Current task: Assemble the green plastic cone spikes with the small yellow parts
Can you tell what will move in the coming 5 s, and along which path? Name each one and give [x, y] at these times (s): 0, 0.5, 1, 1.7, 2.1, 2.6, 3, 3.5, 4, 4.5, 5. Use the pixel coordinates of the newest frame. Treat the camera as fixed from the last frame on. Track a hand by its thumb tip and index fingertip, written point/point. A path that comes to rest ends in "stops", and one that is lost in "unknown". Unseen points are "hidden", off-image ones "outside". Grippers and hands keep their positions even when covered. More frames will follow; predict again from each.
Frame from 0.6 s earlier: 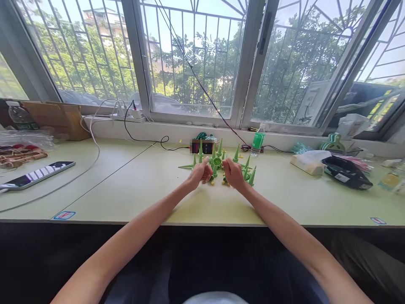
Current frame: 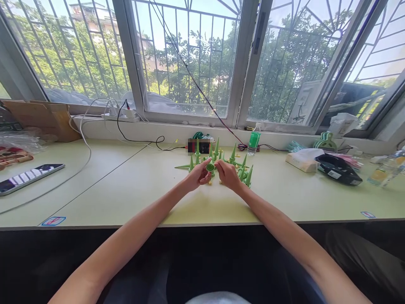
green plastic cone spike: [211, 167] [214, 170] [214, 163] [214, 166] [217, 175] [215, 167] [212, 166] [214, 170] [215, 162] [216, 162] [215, 166]
left hand: [212, 158]/[207, 176] [216, 164]/[212, 174] [219, 170]/[214, 171] [214, 160]/[215, 177] [219, 170]/[214, 175] [217, 168]/[213, 169] [210, 157]/[214, 175] [215, 163]/[217, 173] [218, 169]/[216, 169] [213, 162]/[212, 163] [216, 161]/[215, 178]

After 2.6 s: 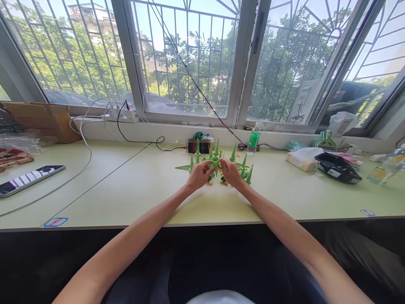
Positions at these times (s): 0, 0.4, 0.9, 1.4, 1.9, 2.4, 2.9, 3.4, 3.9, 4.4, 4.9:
green plastic cone spike: [216, 166] [212, 166] [214, 170] [215, 161] [216, 162] [216, 166] [217, 175] [215, 166] [217, 163] [218, 169] [216, 165]
left hand: [218, 168]/[214, 169] [210, 157]/[215, 175] [216, 162]/[217, 173] [218, 169]/[217, 169] [214, 161]/[212, 163] [216, 161]/[216, 177] [219, 168]/[212, 173] [219, 168]/[217, 164] [214, 158]/[215, 173] [217, 163]/[213, 169] [220, 172]/[218, 166]

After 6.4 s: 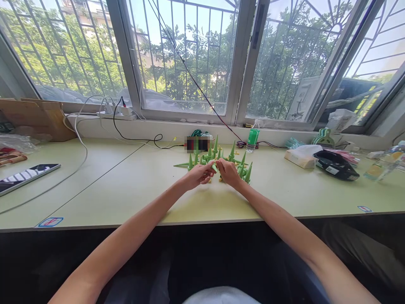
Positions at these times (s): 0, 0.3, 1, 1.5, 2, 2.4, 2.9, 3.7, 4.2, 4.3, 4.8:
left hand: [216, 162]/[214, 174] [219, 166]/[212, 172] [216, 162]/[212, 165] [209, 154]/[208, 167] [208, 155]/[209, 173] [209, 158]/[210, 171] [217, 164]/[214, 172] [215, 168]/[214, 162] [211, 155]/[214, 173] [212, 156]/[215, 172] [218, 163]/[215, 170]

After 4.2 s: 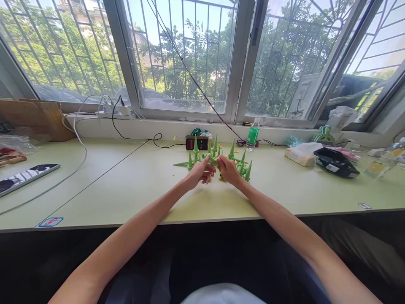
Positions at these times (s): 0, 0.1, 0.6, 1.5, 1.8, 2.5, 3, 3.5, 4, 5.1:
green plastic cone spike: [213, 161] [213, 161] [214, 165] [215, 167] [213, 166] [210, 170] stops
left hand: [210, 154]/[214, 172] [212, 155]/[215, 171] [217, 162]/[215, 169] [219, 168]/[213, 163] [218, 165]/[212, 161] [215, 161]/[212, 160] [213, 162]/[213, 159] [210, 163]/[213, 159] [210, 164]/[214, 162] [214, 161]/[215, 161]

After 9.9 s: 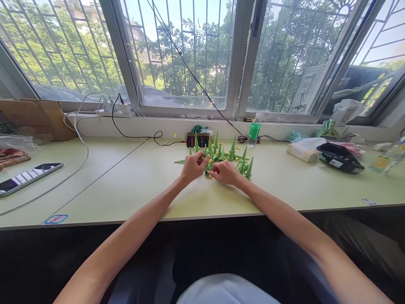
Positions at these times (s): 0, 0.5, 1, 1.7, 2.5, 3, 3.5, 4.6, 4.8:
green plastic cone spike: hidden [208, 169] [212, 171] [212, 165] [211, 160] [212, 160] stops
small yellow plastic part: [210, 177] [214, 174] [219, 171] [221, 165] stops
left hand: [210, 157]/[203, 165] [210, 158]/[204, 165] [215, 168]/[210, 172] [216, 175]/[211, 176] [215, 167]/[214, 167] stops
right hand: [210, 173]/[215, 175] [217, 175]/[219, 177] [223, 169]/[223, 171] [222, 166]/[221, 165] [223, 162]/[221, 163] [221, 164]/[219, 165] [220, 166]/[218, 166] stops

